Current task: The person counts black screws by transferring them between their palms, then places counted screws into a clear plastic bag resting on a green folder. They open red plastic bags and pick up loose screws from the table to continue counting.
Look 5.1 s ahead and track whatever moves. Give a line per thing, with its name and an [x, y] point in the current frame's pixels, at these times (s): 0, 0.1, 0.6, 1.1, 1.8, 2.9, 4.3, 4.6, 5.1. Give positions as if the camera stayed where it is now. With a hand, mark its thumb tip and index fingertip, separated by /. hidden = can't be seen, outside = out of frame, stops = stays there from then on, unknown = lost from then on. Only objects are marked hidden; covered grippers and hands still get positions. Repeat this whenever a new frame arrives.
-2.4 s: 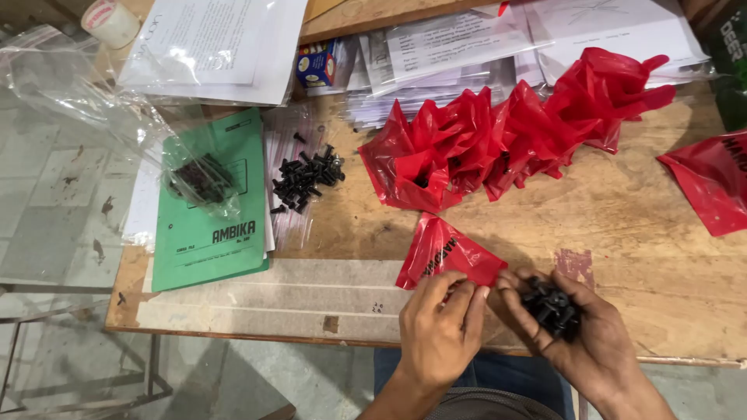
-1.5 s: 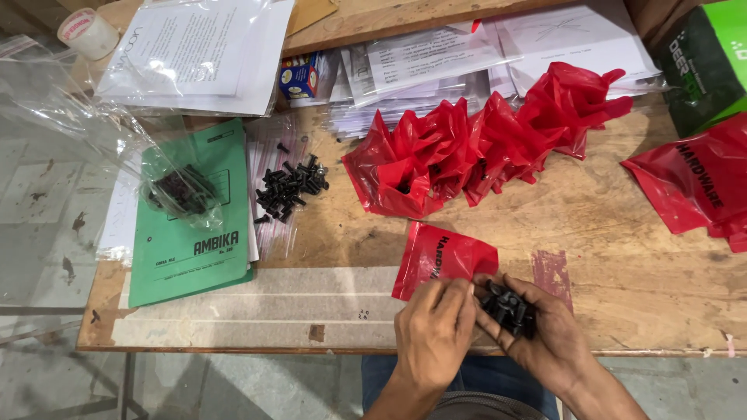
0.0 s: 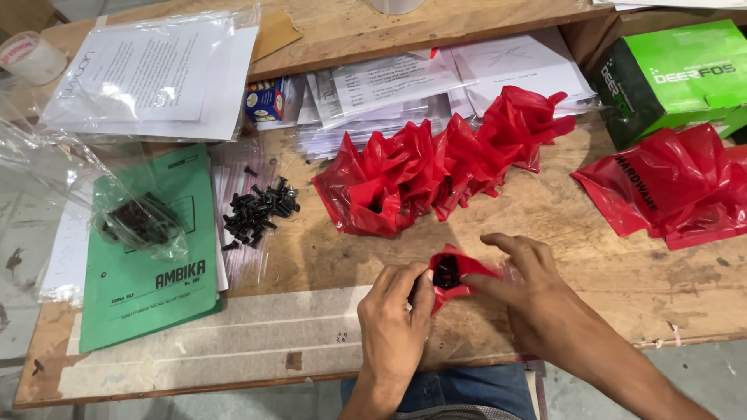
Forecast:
red plastic hardware bag: [458, 278] [458, 278] [463, 255] [455, 208] [455, 208] hidden hidden hidden hidden
red plastic hardware bag: [636, 187] [636, 187] [636, 187] [636, 187] [672, 162] [474, 210] stops
handful of black screws: hidden hidden hidden hidden hidden [259, 216] [326, 277] [323, 287] [318, 305]
left hand: [428, 275]/[423, 264] [430, 277]/[426, 267] [482, 287]/[453, 243] [464, 272]/[468, 246] [476, 273]/[478, 260] [324, 335]/[324, 323] [316, 281]/[315, 271] [300, 289]/[298, 273] [293, 304]/[313, 294]
right hand: [510, 313]/[466, 274] [507, 297]/[467, 268] [508, 261]/[493, 240] [480, 199]/[485, 159] [663, 184]/[678, 179] [269, 248]/[253, 216] [333, 283]/[322, 264] [342, 273]/[338, 260] [321, 300]/[308, 295]

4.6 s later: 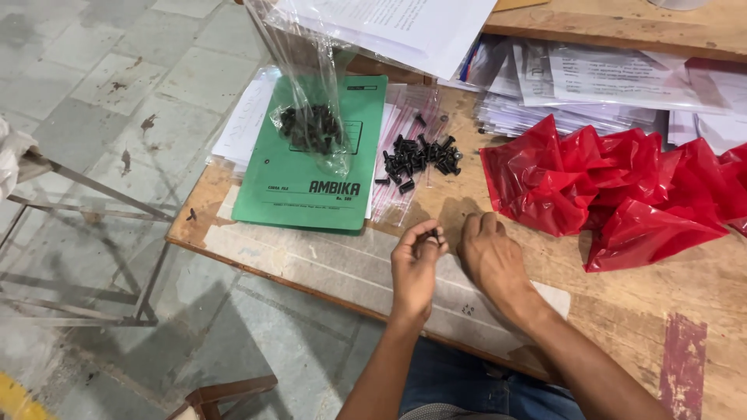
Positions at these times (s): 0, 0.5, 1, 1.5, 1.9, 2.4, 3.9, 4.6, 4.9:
handful of black screws: [463, 245] [459, 259] [452, 265] [445, 260] [440, 264] [441, 262] [377, 264] stops
left hand: [434, 238]/[437, 223] [424, 248]/[448, 247] [414, 247]/[453, 231] [420, 249]/[446, 231] [419, 249]/[446, 227] [419, 258]/[441, 224] [368, 237]/[384, 226] stops
right hand: [475, 242]/[476, 228] [467, 255]/[451, 246] [461, 260]/[449, 248] [472, 251]/[459, 232] [464, 269]/[450, 248] [492, 255]/[478, 246] [411, 198]/[408, 176] [459, 186]/[426, 187] [455, 180]/[430, 190]

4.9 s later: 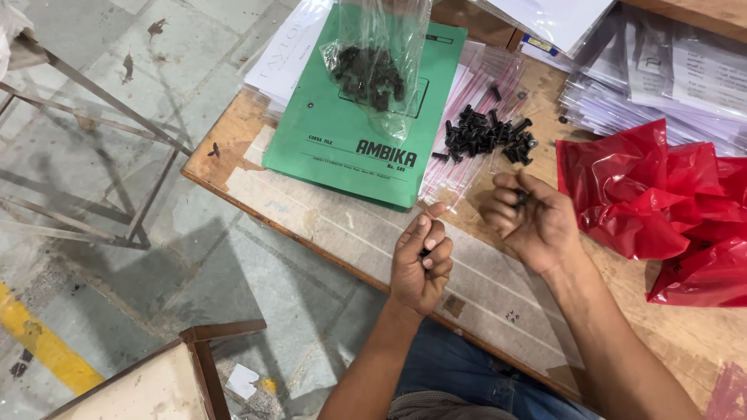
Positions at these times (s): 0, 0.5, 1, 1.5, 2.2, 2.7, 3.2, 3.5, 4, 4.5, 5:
handful of black screws: [424, 252] [427, 257] [422, 254] [422, 264] [485, 258] [481, 260] [481, 261] [481, 261] [483, 262] [485, 266] [492, 279]
left hand: [422, 218]/[442, 208] [423, 220]/[443, 209] [420, 222]/[440, 210] [417, 229]/[436, 216] [437, 232]/[489, 212] [428, 234]/[485, 212] [429, 234]/[484, 212] [428, 235]/[485, 212] [431, 235]/[488, 213] [436, 238]/[491, 217] [461, 253]/[498, 234]
right hand: [534, 172]/[501, 177] [460, 167]/[478, 165] [464, 183]/[463, 162] [565, 223]/[517, 215] [601, 287]/[542, 228] [571, 285]/[538, 227] [604, 263]/[537, 229] [627, 251]/[537, 229] [634, 250]/[538, 228] [636, 255]/[542, 229] [551, 270]/[491, 239]

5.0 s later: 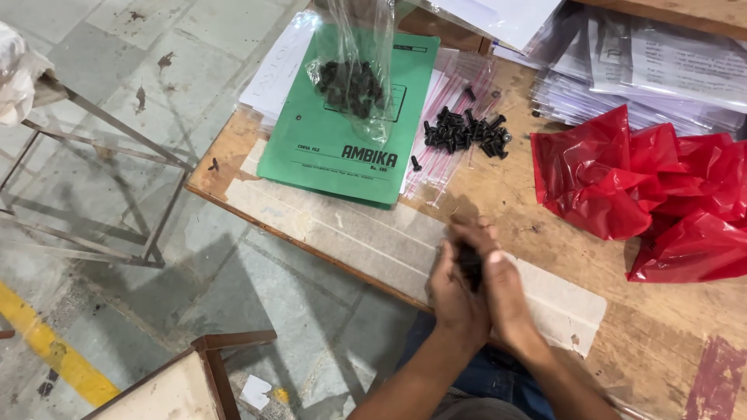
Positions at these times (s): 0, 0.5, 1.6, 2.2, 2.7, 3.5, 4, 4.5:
handful of black screws: [469, 264] [398, 254] stops
left hand: [441, 243]/[475, 223] [367, 226]/[393, 249] [374, 222]/[399, 246] stops
right hand: [517, 248]/[466, 227] [455, 161]/[453, 129] [473, 186]/[474, 176] [443, 194]/[449, 184] [449, 169]/[446, 162] [514, 164]/[455, 168] [428, 174]/[425, 173] [493, 186]/[486, 196]

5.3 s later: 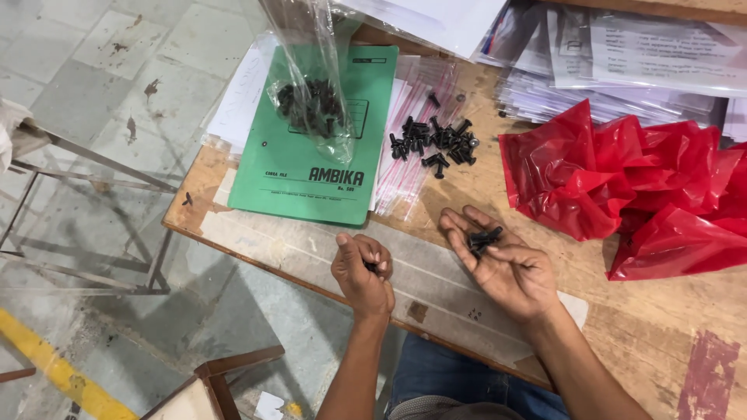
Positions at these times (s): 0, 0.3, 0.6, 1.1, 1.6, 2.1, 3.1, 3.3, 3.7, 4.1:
handful of black screws: [371, 266] [371, 266] [412, 259] [431, 261] [432, 260] [430, 260] [418, 268] [420, 262] [421, 271] [419, 274]
left hand: [338, 239]/[365, 263] [338, 239]/[364, 261] [383, 240]/[407, 221] [401, 246]/[431, 214] [405, 247]/[431, 213] [405, 248]/[430, 213] [399, 247]/[428, 220] [391, 243]/[409, 229] [400, 237]/[417, 256] [396, 239]/[414, 260]
right hand: [498, 243]/[469, 213] [502, 227]/[475, 217] [516, 223]/[478, 212] [537, 212]/[479, 204] [540, 209]/[477, 201] [538, 210]/[476, 203] [430, 265]/[413, 238] [464, 227]/[443, 200] [434, 178]/[444, 147] [456, 186]/[473, 170]

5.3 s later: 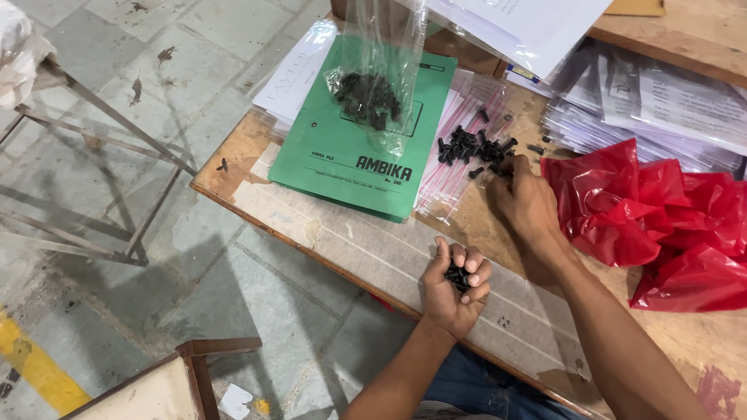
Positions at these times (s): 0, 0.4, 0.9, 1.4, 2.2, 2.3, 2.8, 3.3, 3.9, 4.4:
handful of black screws: [458, 278] [458, 279] [458, 281] [466, 258] [476, 258] [476, 258] [477, 257] [476, 258] [477, 258] [495, 264]
left hand: [436, 239]/[456, 263] [437, 240]/[456, 266] [437, 241]/[457, 267] [435, 239]/[462, 214] [447, 235]/[479, 212] [447, 234]/[479, 213] [448, 235]/[481, 212] [449, 236]/[482, 214] [450, 234]/[482, 213] [460, 241]/[491, 223]
right hand: [495, 179]/[508, 170] [537, 178]/[519, 179] [501, 187]/[498, 200] [585, 223]/[528, 210] [552, 234]/[527, 219] [561, 231]/[528, 218] [547, 246]/[526, 217] [543, 239]/[527, 221] [548, 252]/[524, 218] [546, 245]/[506, 232]

